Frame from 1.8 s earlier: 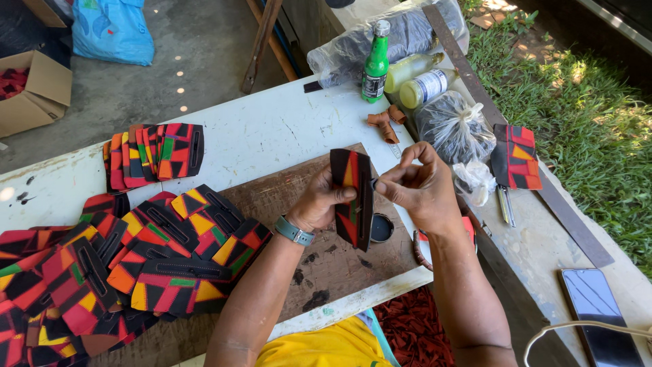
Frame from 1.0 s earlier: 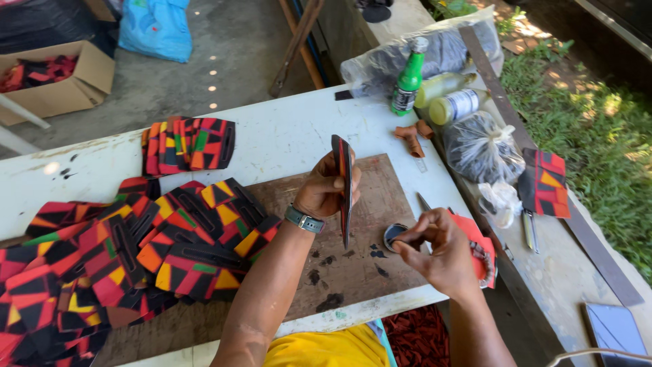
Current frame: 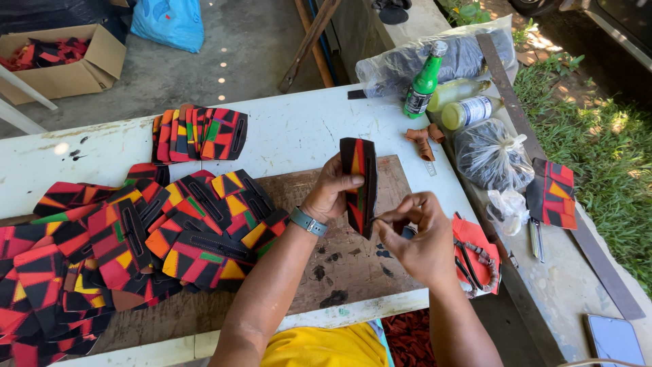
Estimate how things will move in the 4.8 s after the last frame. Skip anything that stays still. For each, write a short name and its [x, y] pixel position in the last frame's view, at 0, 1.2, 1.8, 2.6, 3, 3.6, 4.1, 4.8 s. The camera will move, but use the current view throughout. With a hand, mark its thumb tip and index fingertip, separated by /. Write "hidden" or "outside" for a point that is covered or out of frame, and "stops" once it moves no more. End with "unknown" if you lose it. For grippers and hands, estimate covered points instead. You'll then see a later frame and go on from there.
patterned leather wallet panel, red, black and orange: [359, 187] [217, 118] [224, 126] [228, 133] stops
patterned leather wallet panel, red, black and green: [266, 233] [266, 233] [266, 233] [274, 232] [296, 199] [373, 211] [374, 206] [353, 177]
small black dye applicator sponge: [374, 219] [415, 225] [409, 224] [406, 225] [404, 226] [399, 184] [395, 196] [384, 221]
left hand: [359, 180]/[365, 159] [221, 112]/[211, 96] [236, 123]/[219, 101] [280, 229]/[273, 204] [294, 194]/[292, 178] [373, 206]/[380, 189] [374, 201]/[379, 184] [349, 171]/[347, 155]
right hand: [378, 223]/[403, 211] [423, 228]/[445, 215] [413, 226]/[434, 213] [401, 231]/[405, 215] [407, 229]/[415, 216] [408, 189]/[434, 167] [402, 200]/[426, 175] [390, 225]/[412, 205]

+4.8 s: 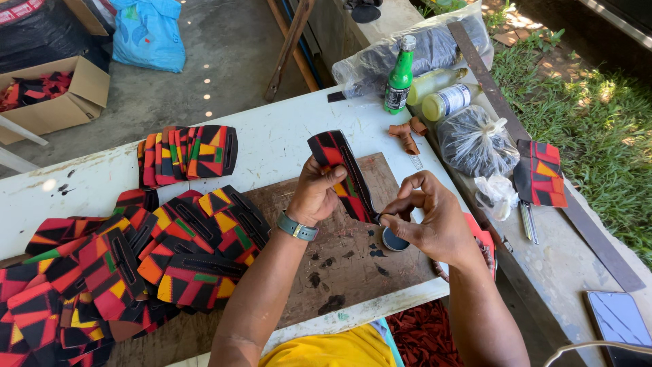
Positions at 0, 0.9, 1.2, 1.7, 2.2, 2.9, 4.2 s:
patterned leather wallet panel, red, black and green: [344, 176] [355, 217] [351, 217] [349, 215] [346, 215] [339, 192] [335, 195]
small black dye applicator sponge: [378, 217] [372, 186] [370, 186] [370, 193] [372, 181] [359, 205] [355, 229]
left hand: [340, 171]/[337, 155] [354, 212]/[360, 196] [349, 214]/[358, 199] [349, 209]/[355, 193] [346, 209]/[351, 194] [337, 184]/[339, 167] [333, 188]/[336, 167]
right hand: [384, 220]/[404, 198] [382, 182]/[406, 159] [377, 188]/[398, 160] [375, 196]/[394, 175] [379, 183]/[401, 163] [364, 212]/[383, 193] [363, 232]/[383, 214]

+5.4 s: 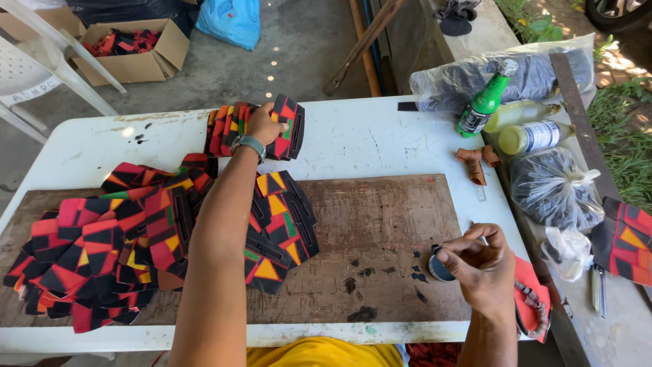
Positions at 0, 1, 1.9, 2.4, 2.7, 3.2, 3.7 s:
patterned leather wallet panel with yellow corner: [265, 263] [265, 263] [270, 278] [343, 232] [406, 216] [428, 212] [421, 243]
small black dye applicator sponge: [435, 249] [450, 250] [453, 248] [455, 247] [451, 261] [447, 263] [446, 240]
left hand: [287, 125]/[281, 109] [238, 265]/[201, 227] [277, 281]/[276, 273] [348, 240]/[349, 229] [404, 223]/[410, 204] [423, 218]/[428, 199] [416, 247]/[429, 228]
right hand: [446, 253]/[468, 235] [455, 253]/[477, 239] [435, 256]/[438, 238] [462, 249]/[484, 238] [459, 264]/[489, 250] [453, 268]/[484, 253] [454, 243]/[487, 227]

